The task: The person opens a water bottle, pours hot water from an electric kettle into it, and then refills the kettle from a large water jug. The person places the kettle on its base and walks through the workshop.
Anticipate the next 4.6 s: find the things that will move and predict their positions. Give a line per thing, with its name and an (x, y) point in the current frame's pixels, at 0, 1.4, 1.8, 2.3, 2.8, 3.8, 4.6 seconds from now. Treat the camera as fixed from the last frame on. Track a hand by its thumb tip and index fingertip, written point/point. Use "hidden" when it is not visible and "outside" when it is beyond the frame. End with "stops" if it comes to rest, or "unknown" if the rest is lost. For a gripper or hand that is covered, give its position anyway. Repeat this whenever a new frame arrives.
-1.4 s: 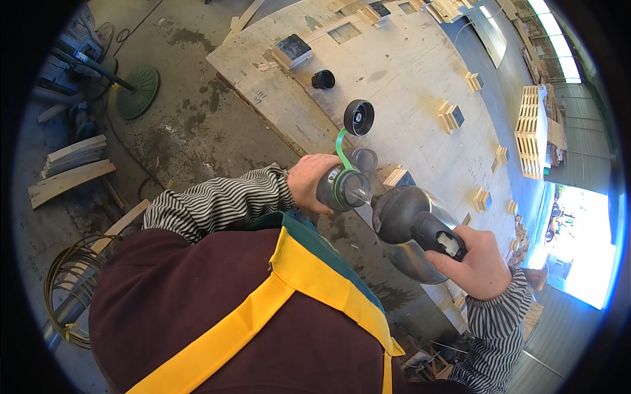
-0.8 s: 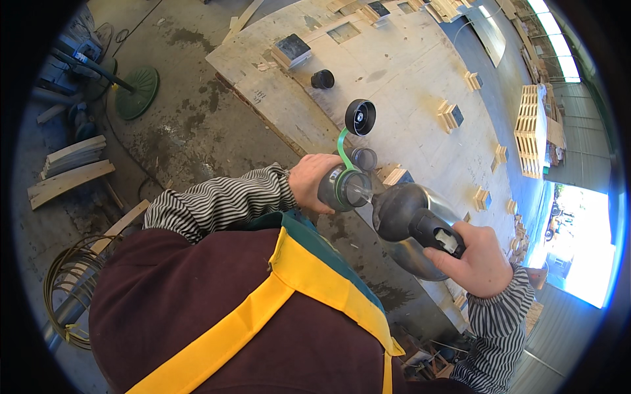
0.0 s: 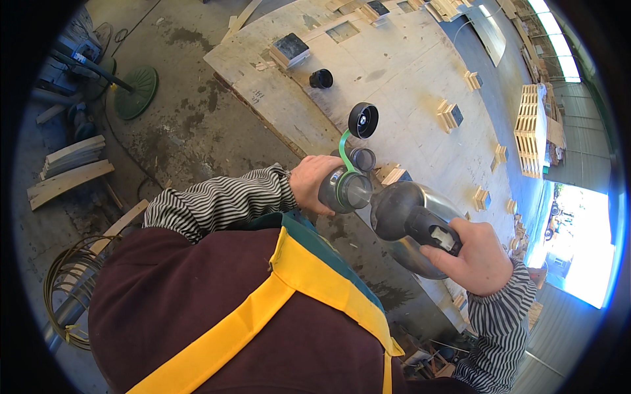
steel electric kettle: (412, 227) (413, 229) (412, 230) (414, 228) (403, 213) (393, 200) (396, 204)
large water bottle with green lid strap: hidden hidden (344, 195) (343, 181) (342, 167) (318, 120) (312, 124)
right hand: (431, 253)/(447, 240) (430, 255)/(448, 243) (430, 257)/(447, 246) (431, 253)/(449, 242) (429, 240)/(435, 236) (402, 196)/(411, 207) (404, 193)/(415, 208)

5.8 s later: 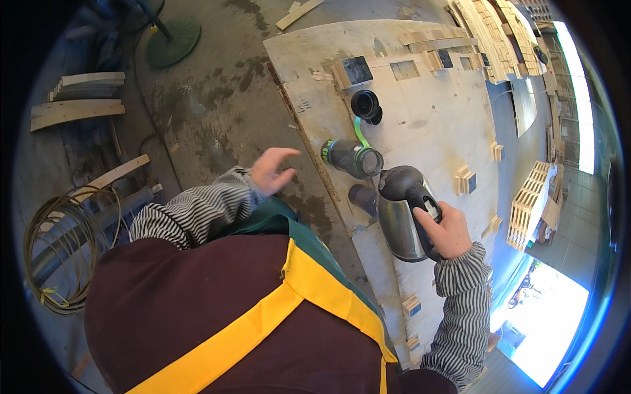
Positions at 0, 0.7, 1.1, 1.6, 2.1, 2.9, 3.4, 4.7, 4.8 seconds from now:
steel electric kettle: (406, 213) (411, 195) (413, 189) (415, 187) (416, 186) (415, 188) (418, 195) (399, 304) (402, 302)
left hand: (292, 175)/(295, 153) (365, 211)/(378, 194) (363, 214)/(377, 196) (361, 218)/(376, 200) (360, 218)/(374, 200) (358, 218)/(373, 201) (358, 221)/(373, 204) (352, 254)/(371, 246) (343, 251)/(362, 242)
right hand: (417, 212)/(429, 218) (411, 204)/(431, 208) (410, 203)/(431, 206) (409, 204)/(432, 205) (408, 204)/(432, 205) (406, 204)/(429, 205) (407, 209)/(429, 211) (374, 294)/(370, 296) (380, 292)/(375, 293)

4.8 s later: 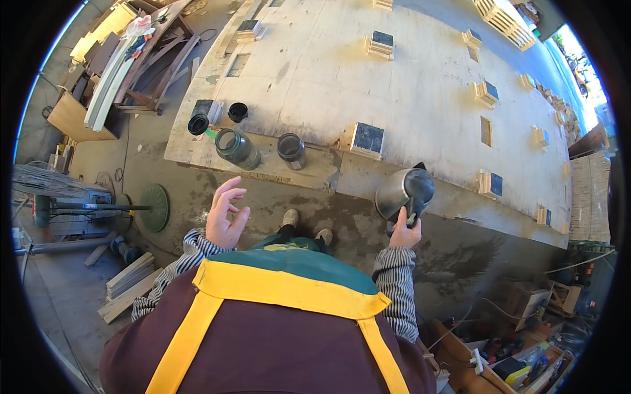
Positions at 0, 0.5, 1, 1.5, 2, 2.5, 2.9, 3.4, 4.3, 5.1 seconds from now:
steel electric kettle: (404, 195) (397, 184) stops
large water bottle with green lid strap: (237, 149) (237, 149) (237, 149) (241, 147) (238, 150) (250, 149) (249, 150) (227, 154) (198, 165) (188, 173)
black bottle lid: (238, 112) (238, 112) (238, 112) (238, 112) (238, 112) (238, 112) (238, 112) (235, 115) (311, 143) (308, 146)
left hand: (246, 212)/(244, 192) (215, 187)/(212, 177) (197, 131)/(207, 129) (228, 150)/(230, 132) (221, 163)/(209, 138) (253, 165)/(232, 136) (251, 167)/(235, 135) (218, 165)/(201, 136) (196, 173)/(182, 151) (189, 183)/(167, 162)
right hand: (403, 209)/(404, 216) (387, 187)/(388, 193) (368, 217)/(379, 228) (293, 185)/(303, 178) (238, 158)/(227, 126) (232, 162)/(236, 122) (224, 153)/(226, 114) (245, 124)/(236, 103) (299, 152)/(323, 140) (296, 159)/(318, 140)

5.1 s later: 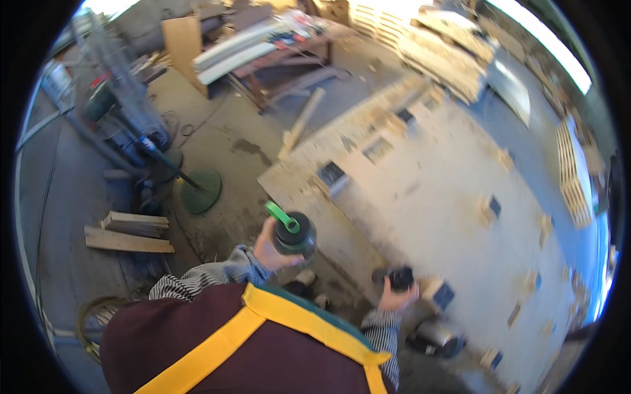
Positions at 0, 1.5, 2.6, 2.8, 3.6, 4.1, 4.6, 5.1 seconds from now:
large water bottle with green lid strap: (294, 236) (179, 140) (255, 48) (285, 34) (322, 8) (309, 8) (304, 11) (305, 12)
small dark translucent bottle: (389, 279) (302, 166) (338, 75) (361, 83) (363, 18) (331, 10) (314, 14) (316, 9)
black bottle lid: (401, 278) (329, 163) (353, 74) (373, 83) (370, 18) (330, 9) (312, 12) (314, 6)
left hand: (301, 260)/(286, 217) (181, 153)/(178, 131) (258, 52)/(251, 45) (288, 37)/(282, 32) (327, 9)/(316, 7) (313, 8)/(302, 7) (310, 12)/(298, 12) (321, 12)/(310, 10)
right hand: (384, 280)/(413, 280) (292, 166)/(316, 161) (330, 75)/(349, 72) (353, 83)/(374, 79) (360, 21)/(368, 16) (330, 12)/(332, 9) (314, 16)/(315, 12) (320, 6)/(312, 5)

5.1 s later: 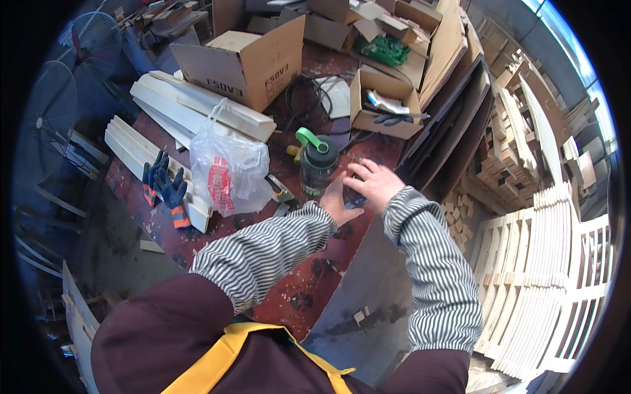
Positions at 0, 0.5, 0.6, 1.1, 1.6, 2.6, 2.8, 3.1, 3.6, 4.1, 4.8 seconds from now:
small dark translucent bottle: (353, 194) (353, 192) (341, 203) hidden hidden hidden hidden hidden hidden hidden hidden
left hand: (359, 212)/(346, 175) (353, 222)/(340, 194) (325, 261)/(323, 240) (166, 323)/(168, 322) (112, 302)/(117, 299) (69, 264)/(71, 263) (68, 261)/(70, 260) (60, 255)/(62, 256) (53, 300)/(55, 303) (67, 339)/(71, 343) unknown
right hand: (372, 201)/(349, 176) (352, 186)/(371, 152) (363, 182)/(377, 146) (165, 273)/(172, 262) (103, 240)/(107, 234) (66, 214)/(68, 211) (65, 218)/(66, 215) (49, 246)/(49, 245) (48, 278)/(50, 280) (44, 299)/(45, 299) unknown

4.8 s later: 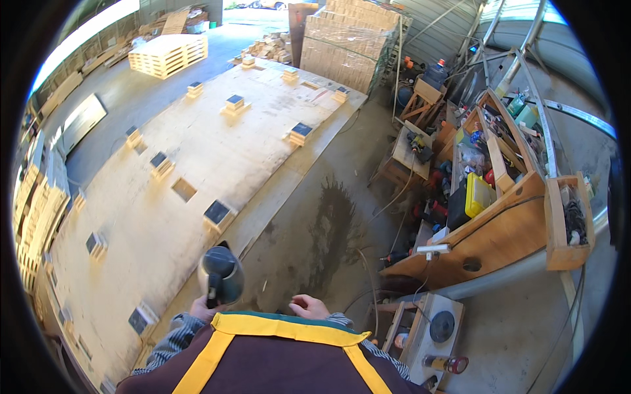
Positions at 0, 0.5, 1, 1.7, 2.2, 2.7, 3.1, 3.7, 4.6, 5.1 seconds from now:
steel electric kettle: (221, 275) (358, 156) (396, 124) (410, 94) (411, 86) (419, 90) (421, 94) (421, 88) (394, 97) (396, 99)
red and white paper cup: (442, 62) (442, 62) (442, 62) (442, 62) (442, 62) (442, 62) (442, 62) (450, 58) (420, 136) (418, 136)
left hand: (226, 307)/(219, 303) (346, 201)/(348, 183) (349, 125)/(348, 121) (357, 98)/(354, 99) (367, 79)/(364, 80) (394, 74)/(392, 75) (432, 63)/(432, 60) (450, 56)/(450, 56) (415, 131)/(420, 136) (414, 132)/(421, 137)
right hand: (290, 305)/(293, 298) (342, 182)/(342, 182) (392, 145)/(394, 146) (408, 108)/(409, 108) (411, 98)/(411, 98) (415, 101)/(416, 102) (411, 102)/(412, 104) (408, 92)/(409, 94) (384, 89)/(384, 90) (387, 90)/(386, 91)

